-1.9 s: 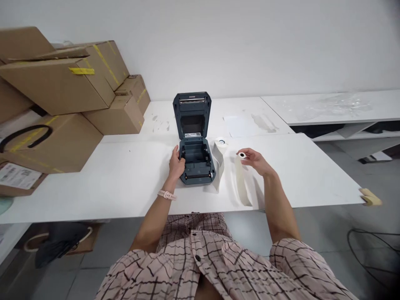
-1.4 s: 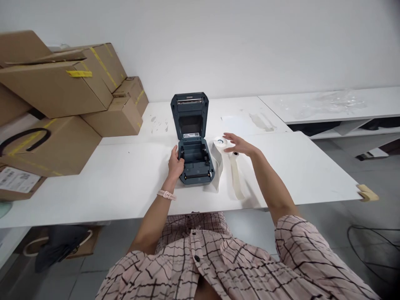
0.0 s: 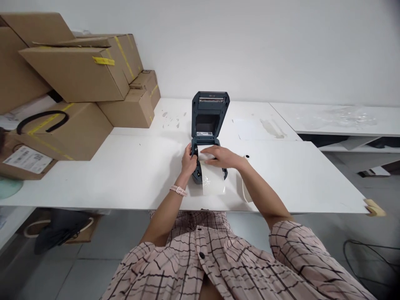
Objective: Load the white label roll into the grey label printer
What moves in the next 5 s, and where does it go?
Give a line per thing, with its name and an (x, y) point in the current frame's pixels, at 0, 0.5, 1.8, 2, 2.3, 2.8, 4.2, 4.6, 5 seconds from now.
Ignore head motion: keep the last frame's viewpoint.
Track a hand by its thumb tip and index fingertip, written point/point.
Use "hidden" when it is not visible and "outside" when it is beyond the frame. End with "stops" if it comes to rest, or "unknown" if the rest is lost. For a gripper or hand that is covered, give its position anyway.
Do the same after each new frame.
grey label printer: (208, 141) (208, 141) (209, 155) (208, 155) (208, 157) (208, 156) (210, 155) (212, 145) (209, 139)
left hand: (196, 157)/(191, 142) (197, 155)/(192, 143) (193, 161)/(184, 154) (201, 162)/(191, 153) (201, 165)/(190, 155) (206, 186)/(203, 193) (193, 168)/(190, 158) (194, 147)/(191, 138) (195, 156)/(192, 150)
right hand: (205, 163)/(199, 154) (203, 183)/(199, 167) (223, 157)/(227, 143) (221, 159)/(225, 150) (221, 161)/(225, 151) (222, 161)/(224, 152) (233, 170)/(230, 159) (234, 131)/(236, 115) (221, 112)/(232, 92)

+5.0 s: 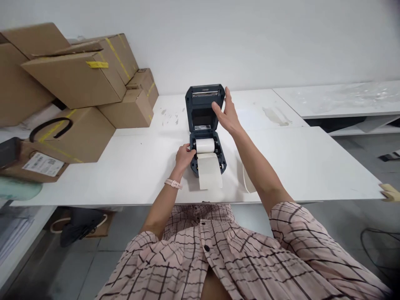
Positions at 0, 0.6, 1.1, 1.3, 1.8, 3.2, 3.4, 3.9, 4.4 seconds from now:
large white label roll: (205, 146) (203, 147) (235, 131) (241, 133) (230, 136) stops
small white paper roll with black core: (247, 148) (247, 148) (247, 148) (247, 148) (247, 148) (203, 150) stops
right hand: (213, 104)/(225, 82) (204, 154)/(194, 137) (235, 144)/(227, 112) (240, 136)/(240, 112) (245, 138)/(242, 128) (210, 169)/(203, 164) (206, 186)/(202, 165) (210, 171)/(203, 167) (215, 172)/(206, 169)

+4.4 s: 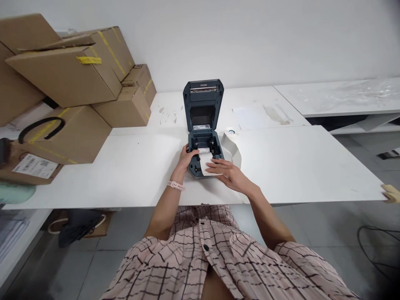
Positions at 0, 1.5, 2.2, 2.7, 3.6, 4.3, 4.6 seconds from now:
grey label printer: (204, 133) (204, 133) (203, 131) (202, 134) (204, 132) (205, 147) (205, 150)
left hand: (198, 150)/(193, 144) (199, 149)/(193, 146) (202, 163)/(197, 154) unknown
right hand: (214, 174)/(205, 171) (226, 105)/(220, 91) (224, 69)/(206, 80) (221, 77)/(205, 84) (229, 78)/(210, 85) (224, 135)/(212, 128) (216, 156)/(223, 143)

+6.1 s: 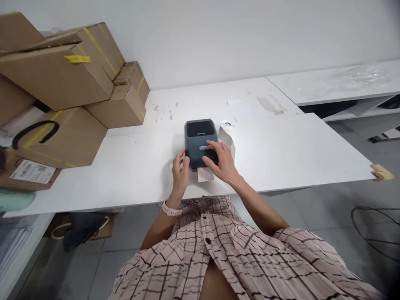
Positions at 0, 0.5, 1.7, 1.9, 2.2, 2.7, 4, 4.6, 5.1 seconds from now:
grey label printer: (201, 143) (201, 132) (200, 127) stops
large white label roll: (226, 127) (226, 127) (226, 127) (226, 127) (226, 127) (229, 127) (199, 141) stops
small white paper roll with black core: (202, 145) (202, 145) (248, 145) (264, 151) (238, 140) stops
left hand: (186, 158)/(184, 151) (189, 137)/(183, 127) (189, 145)/(183, 132) (189, 145)/(182, 133) (190, 144)/(181, 133) (190, 144)/(181, 131) (188, 145)/(183, 133) (190, 144)/(186, 137) (199, 159)/(182, 150)
right hand: (204, 158)/(206, 144) (217, 111)/(222, 90) (247, 153)/(235, 142) (264, 156)/(260, 143) (238, 145)/(237, 134) (231, 135)/(227, 122) (198, 154)/(193, 143) (195, 176)/(194, 157) unknown

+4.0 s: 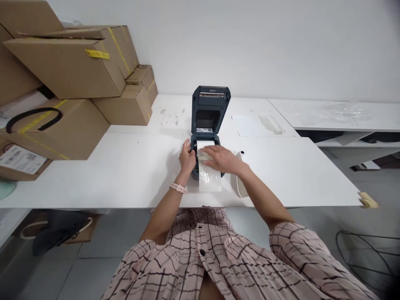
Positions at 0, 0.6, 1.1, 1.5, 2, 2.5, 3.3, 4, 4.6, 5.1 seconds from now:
grey label printer: (208, 136) (208, 136) (205, 133) (211, 148) (208, 152) (209, 150) (210, 152) (210, 152) (209, 132) (209, 133)
left hand: (193, 152)/(189, 139) (195, 151)/(191, 143) (203, 166)/(187, 156) (190, 165)/(181, 157) (196, 159)/(183, 153) (198, 160)/(189, 153) (198, 182)/(196, 184) (190, 160)/(189, 151) (194, 152)/(191, 141) (193, 153)/(192, 142)
right hand: (203, 161)/(199, 150) (199, 183)/(198, 164) unknown

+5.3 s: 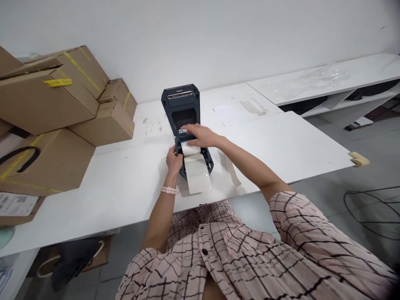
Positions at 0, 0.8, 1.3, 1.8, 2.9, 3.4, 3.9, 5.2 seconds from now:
large white label roll: (191, 148) (220, 127) (216, 136) stops
small white paper roll with black core: (228, 143) (228, 143) (228, 143) (228, 143) (219, 198) (190, 150) (189, 151) (192, 152)
right hand: (190, 139)/(181, 123) (218, 135)/(210, 107) (220, 141)/(215, 122) (227, 146)/(224, 143) (217, 199)/(210, 193) (188, 152)/(188, 149) (194, 163)/(190, 162) (201, 175)/(194, 169)

